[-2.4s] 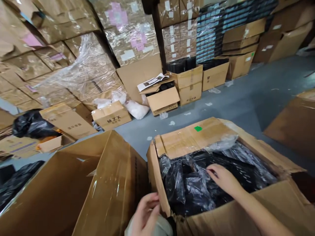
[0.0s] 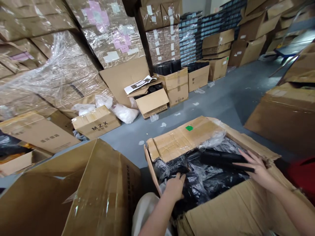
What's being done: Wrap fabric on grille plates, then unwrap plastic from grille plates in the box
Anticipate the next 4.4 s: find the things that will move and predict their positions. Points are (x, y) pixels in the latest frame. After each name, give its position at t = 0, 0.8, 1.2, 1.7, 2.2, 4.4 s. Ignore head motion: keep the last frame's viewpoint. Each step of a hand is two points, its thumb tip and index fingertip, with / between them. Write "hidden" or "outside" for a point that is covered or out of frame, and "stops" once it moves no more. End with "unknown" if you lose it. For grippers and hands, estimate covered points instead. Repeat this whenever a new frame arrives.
black grille plate: (186, 191) (187, 174) (187, 179) (227, 158) (227, 160) hidden
black grille plate: hidden hidden hidden (183, 193) (185, 190) (227, 162)
clear plastic bag: (190, 187) (183, 179) (183, 185) (155, 193) (152, 187) hidden
left hand: (181, 199)/(186, 176) (174, 176)/(167, 165) (160, 171)/(163, 174) (152, 171)/(153, 171) (174, 181)/(177, 184) (136, 188)/(138, 197)
right hand: (241, 167)/(235, 165) (204, 179)/(200, 181) (207, 173)/(201, 174) (241, 168)/(238, 164) (255, 174)/(244, 159) unknown

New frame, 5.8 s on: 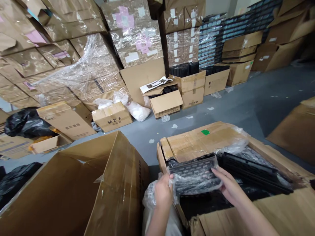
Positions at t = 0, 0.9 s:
black grille plate: (194, 177) (252, 168)
bunch of clear plastic bags: (153, 195) (155, 177)
left hand: (170, 176)/(172, 182) (186, 171)/(183, 158)
right hand: (212, 170)/(209, 166) (209, 163)/(203, 160)

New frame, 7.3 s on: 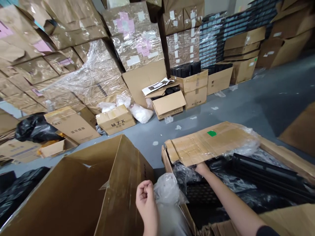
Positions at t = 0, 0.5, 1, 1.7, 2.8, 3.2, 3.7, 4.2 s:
black grille plate: hidden (198, 181) (210, 192) (231, 195) (199, 181) (239, 161) (263, 169) hidden
bunch of clear plastic bags: (168, 190) (172, 192) (175, 186) (188, 189) (183, 172) (172, 159) (185, 171) (185, 191)
left hand: (150, 183)/(148, 183) (160, 177)/(157, 173) (182, 169)/(184, 175) (197, 175)/(195, 163) (168, 154)/(172, 157) (149, 153)/(150, 154) (164, 160)/(166, 161) (177, 179)/(177, 182)

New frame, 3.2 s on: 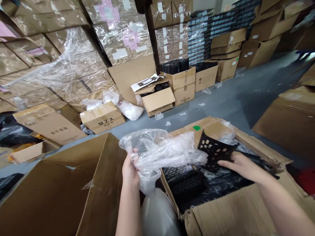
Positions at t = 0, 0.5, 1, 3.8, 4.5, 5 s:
black grille plate: (216, 152) (236, 158) hidden hidden hidden hidden
stack of black grille plates: (242, 163) (242, 163) (242, 163) (242, 163) (246, 156) (240, 156)
bunch of clear plastic bags: (157, 154) (169, 164) (169, 183) hidden hidden hidden
left hand: (134, 150)/(136, 152) (150, 156)/(152, 157) (159, 172)/(161, 176) (201, 177)/(199, 175) (194, 158)/(193, 155) unknown
right hand: (218, 161)/(213, 158) (235, 163)/(235, 161) (172, 166)/(171, 160) (251, 146)/(248, 143) (268, 148)/(270, 151) (259, 157)/(263, 164)

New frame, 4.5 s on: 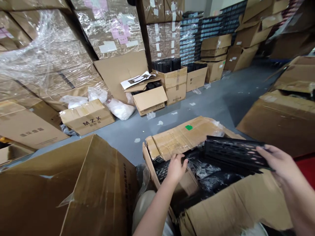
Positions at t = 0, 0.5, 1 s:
stack of black grille plates: (235, 155) (229, 155) (221, 153)
right hand: (254, 146)/(256, 149) (245, 155)/(248, 160) (228, 151)/(233, 158)

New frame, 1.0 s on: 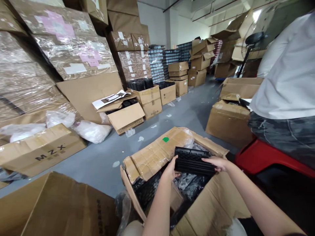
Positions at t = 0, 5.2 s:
left hand: (176, 157)/(182, 163) (157, 186)/(151, 183)
right hand: (201, 158)/(206, 163) (193, 199)/(194, 184)

